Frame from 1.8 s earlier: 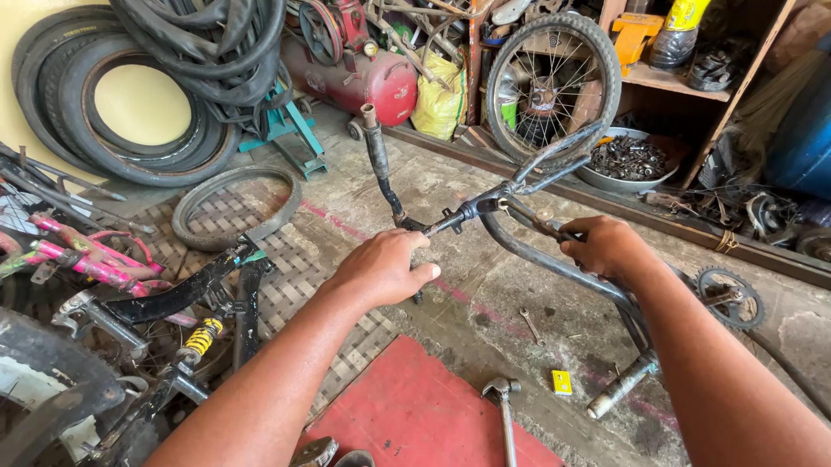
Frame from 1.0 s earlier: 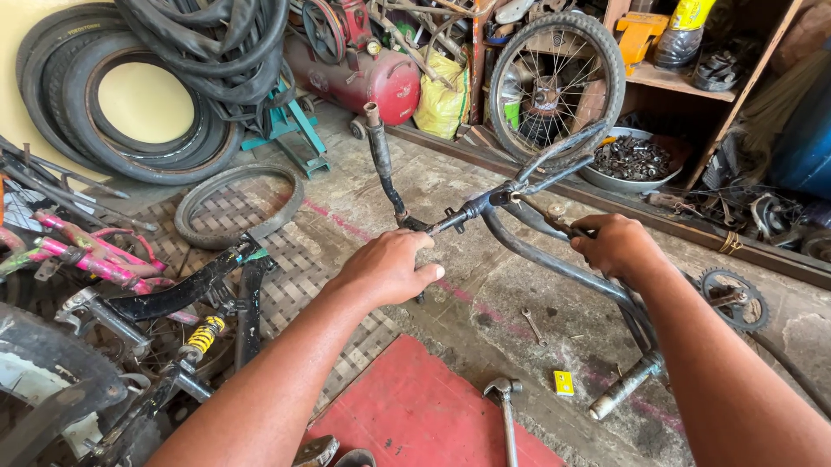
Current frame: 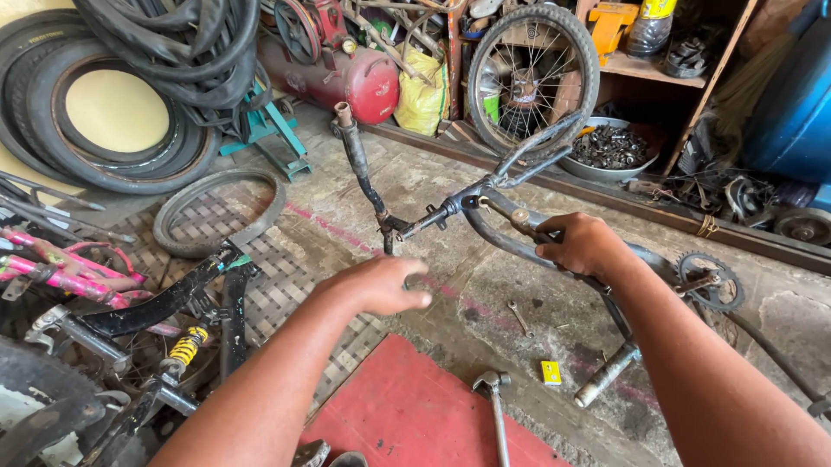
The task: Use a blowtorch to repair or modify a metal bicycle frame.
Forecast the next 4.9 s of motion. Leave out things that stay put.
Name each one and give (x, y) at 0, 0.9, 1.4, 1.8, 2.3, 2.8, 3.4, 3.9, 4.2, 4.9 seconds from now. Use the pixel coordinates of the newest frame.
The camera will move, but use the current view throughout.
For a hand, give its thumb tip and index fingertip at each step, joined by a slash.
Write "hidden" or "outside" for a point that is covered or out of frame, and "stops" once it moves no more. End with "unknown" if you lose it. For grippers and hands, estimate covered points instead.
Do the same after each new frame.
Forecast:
gas blowtorch with black handle: (523, 222) (491, 250) (477, 264) (463, 265) (467, 273) (462, 276) (464, 271) (458, 289) (454, 301) (457, 299)
left hand: (427, 302)/(423, 267) (506, 261)/(534, 274) (487, 274)/(509, 278) (468, 274)/(490, 274) (464, 287)/(496, 289) (461, 290)/(490, 292) (459, 284)/(484, 296) (470, 299)/(478, 306) (478, 314)/(465, 315) (472, 308)/(471, 311)
right hand: (537, 252)/(539, 231) (508, 269)/(513, 267) (492, 269)/(504, 260) (478, 272)/(489, 283) (486, 291)/(497, 297) (481, 293)/(492, 300) (477, 308)/(482, 303) (474, 327)/(483, 310) (471, 339)/(478, 320) (461, 336)/(475, 320)

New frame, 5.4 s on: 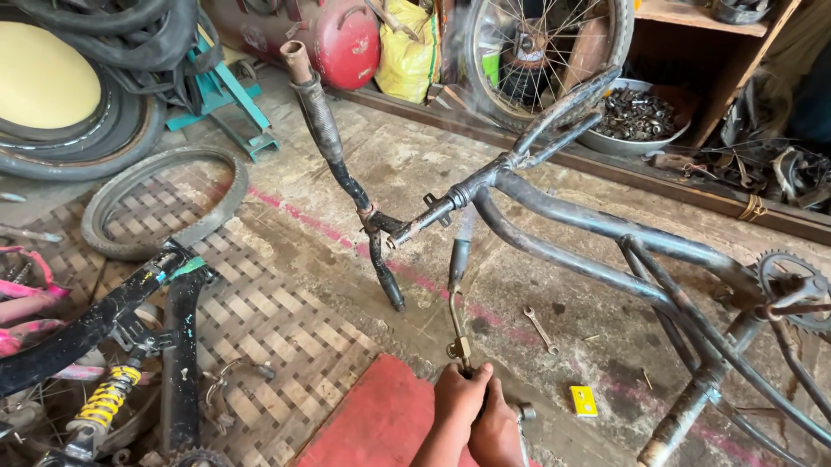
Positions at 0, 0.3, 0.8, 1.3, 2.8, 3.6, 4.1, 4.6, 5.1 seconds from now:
gas blowtorch with black handle: (462, 349) (464, 346) (461, 338) (466, 341) (461, 331) (466, 330) (455, 336) (466, 328) (464, 331)
right hand: (471, 396)/(483, 379) (472, 393)/(483, 375) (473, 407)/(483, 387) (471, 410)/(484, 398) (540, 353)/(541, 315) (604, 350)/(631, 295) stops

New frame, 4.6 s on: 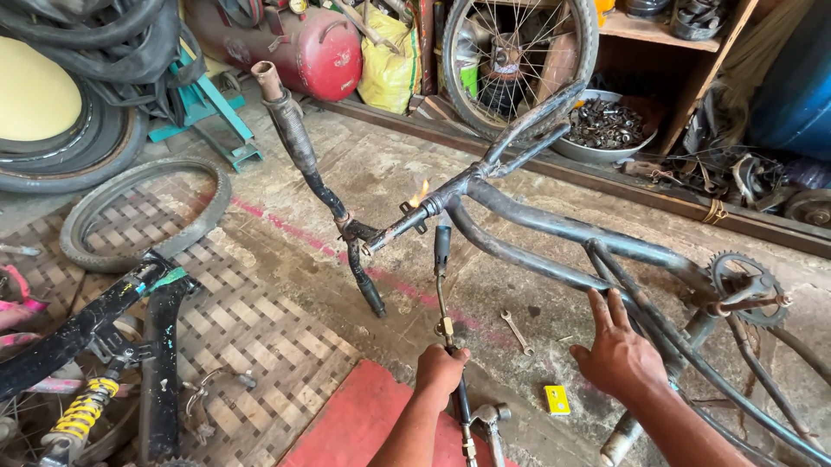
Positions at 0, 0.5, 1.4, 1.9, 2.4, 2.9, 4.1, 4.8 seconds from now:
right hand: (577, 349)/(601, 288) (580, 348)/(602, 288) (575, 347)/(603, 287) (578, 349)/(604, 289) (548, 356)/(564, 314) (589, 349)/(610, 294) stops

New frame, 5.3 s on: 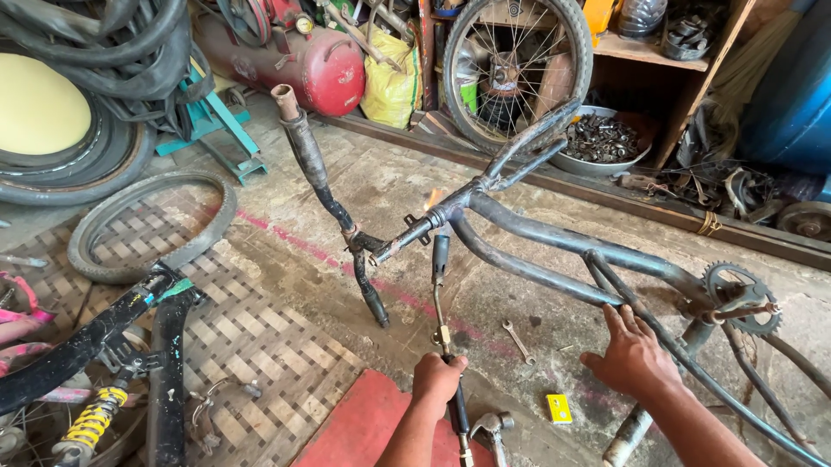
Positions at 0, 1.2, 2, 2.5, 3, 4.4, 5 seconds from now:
right hand: (583, 358)/(611, 304) (581, 362)/(610, 307) (542, 357)/(557, 299) (475, 453)/(474, 386) (504, 465)/(497, 417) (518, 463)/(514, 424) (520, 466)/(518, 427)

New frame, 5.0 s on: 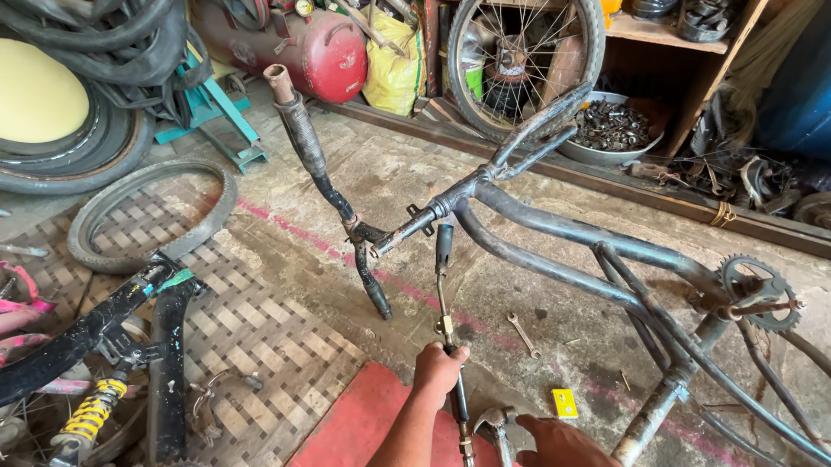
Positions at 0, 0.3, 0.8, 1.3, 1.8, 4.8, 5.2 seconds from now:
grey bicycle frame with handlebar and fork: (549, 240) (549, 240) (549, 240) (549, 240) (542, 234) (624, 265) (630, 276)
left hand: (466, 349)/(456, 360) (467, 350)/(456, 360) (466, 353)/(454, 365) (464, 343)/(455, 357) (369, 273)/(358, 275) (365, 109)/(360, 33) (364, 44)/(372, 55)
right hand: (523, 459)/(521, 420) (528, 461)/(526, 422) (456, 432)/(477, 386) (447, 381)/(462, 371) (444, 400)/(464, 378) (451, 417)/(478, 386) (468, 444)/(509, 375)

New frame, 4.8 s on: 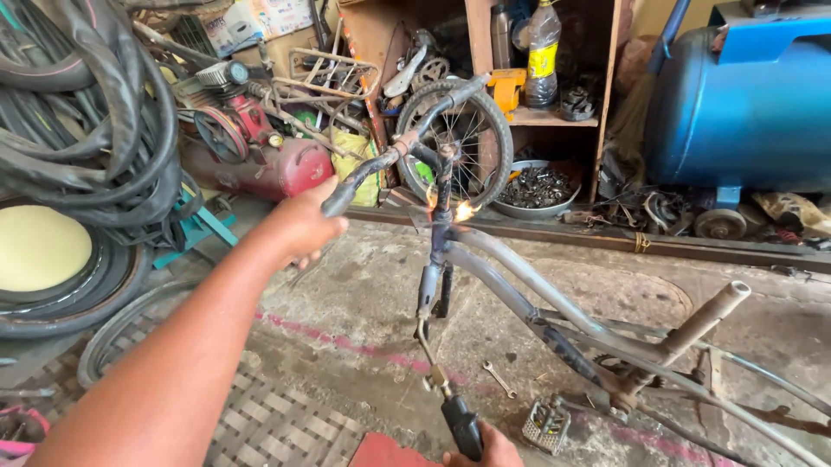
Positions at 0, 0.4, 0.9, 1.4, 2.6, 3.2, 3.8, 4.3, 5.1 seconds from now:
gas blowtorch with black handle: (439, 377) (442, 370) (513, 305) (553, 251) (564, 231) (559, 243) (556, 258) (565, 253) (561, 245)
grey bicycle frame with handlebar and fork: (545, 301) (550, 307) (549, 287) (549, 292) (549, 297) (546, 311) (546, 319) (545, 316) (556, 322)
left hand: (347, 229)/(336, 180) (341, 191)/(347, 194) (355, 154)/(359, 156) (358, 148)/(360, 145) (348, 163)/(346, 164) (317, 204)/(314, 189) (342, 232)/(329, 202) (350, 218)/(340, 190) (323, 231)/(321, 205)
right hand: (451, 457)/(471, 426) (462, 464)/(486, 404) (570, 351)/(558, 319) (588, 284)/(580, 244) (594, 255)/(604, 234) (598, 271)/(606, 249) (592, 287)/(602, 256) (605, 277)/(617, 267) (602, 269)/(611, 240)

